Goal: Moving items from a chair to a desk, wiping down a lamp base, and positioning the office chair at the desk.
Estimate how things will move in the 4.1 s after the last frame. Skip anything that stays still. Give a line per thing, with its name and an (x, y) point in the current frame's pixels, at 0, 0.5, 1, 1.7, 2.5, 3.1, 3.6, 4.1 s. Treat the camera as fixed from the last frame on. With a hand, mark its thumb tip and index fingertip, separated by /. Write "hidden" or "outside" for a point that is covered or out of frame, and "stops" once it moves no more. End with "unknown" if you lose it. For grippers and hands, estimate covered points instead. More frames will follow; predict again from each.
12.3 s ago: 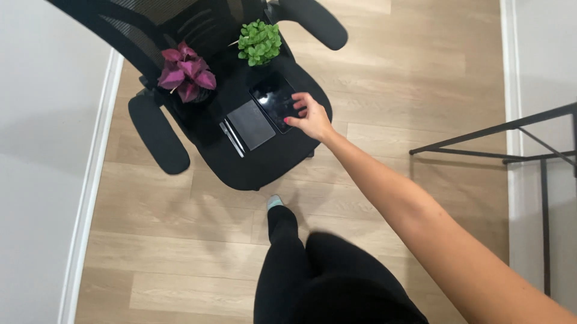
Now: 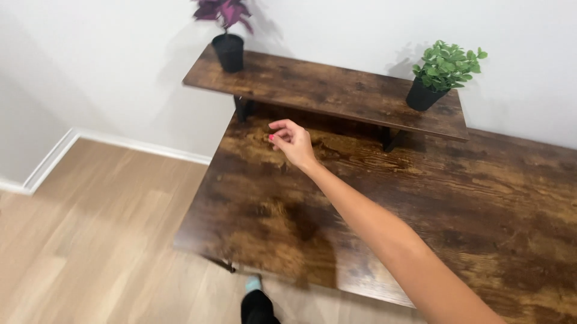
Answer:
right hand: (271, 137)/(270, 126) (224, 259)/(219, 258) outside outside outside outside outside outside

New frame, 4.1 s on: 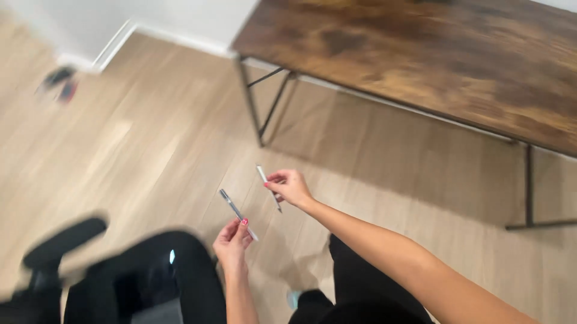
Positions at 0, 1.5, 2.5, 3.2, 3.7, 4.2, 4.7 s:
gray pen: (238, 214) (410, 47) (410, 49) (412, 48) hidden hidden hidden
white pen: (269, 188) (415, 52) (414, 50) (415, 49) hidden hidden hidden
left hand: (244, 221)/(239, 220) (404, 57)/(405, 52) (407, 57)/(409, 45) (410, 57)/(409, 44) (363, 81)/(365, 72) (283, 197)/(281, 192) outside
right hand: (265, 184)/(266, 181) (416, 49)/(418, 46) (417, 47)/(420, 40) (421, 45)/(424, 39) (398, 53)/(395, 52) (290, 143)/(287, 143) (213, 259)/(212, 259)

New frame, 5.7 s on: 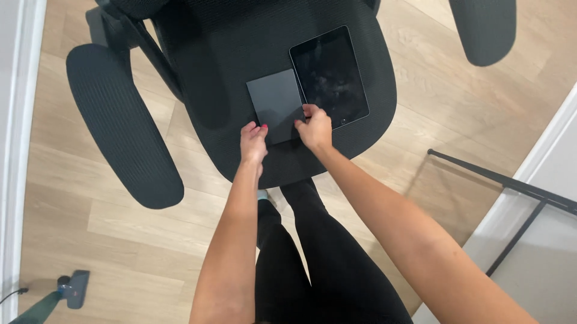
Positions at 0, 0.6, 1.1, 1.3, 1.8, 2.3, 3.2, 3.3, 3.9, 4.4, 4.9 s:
dark gray notebook: (277, 106) (283, 146) (408, 242) (476, 307) outside outside outside outside outside stops
left hand: (265, 126)/(253, 123) (269, 158)/(267, 155) (389, 250)/(383, 232) (464, 313)/(463, 297) outside outside outside outside outside outside outside
right hand: (297, 121)/(303, 108) (303, 156)/(308, 148) (422, 277)/(425, 264) outside outside outside outside outside outside outside outside

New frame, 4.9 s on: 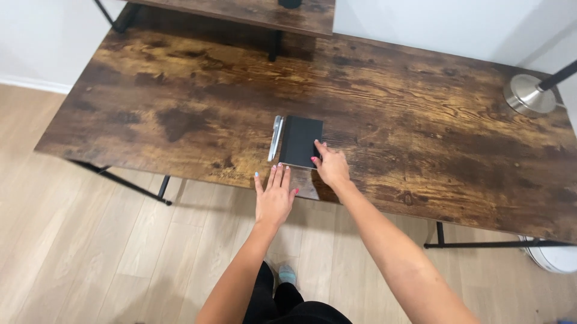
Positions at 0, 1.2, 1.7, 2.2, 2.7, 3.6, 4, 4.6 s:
left hand: (296, 190)/(289, 170) outside outside outside outside outside outside outside
right hand: (314, 158)/(316, 142) outside outside outside outside outside outside (133, 318)/(141, 303)

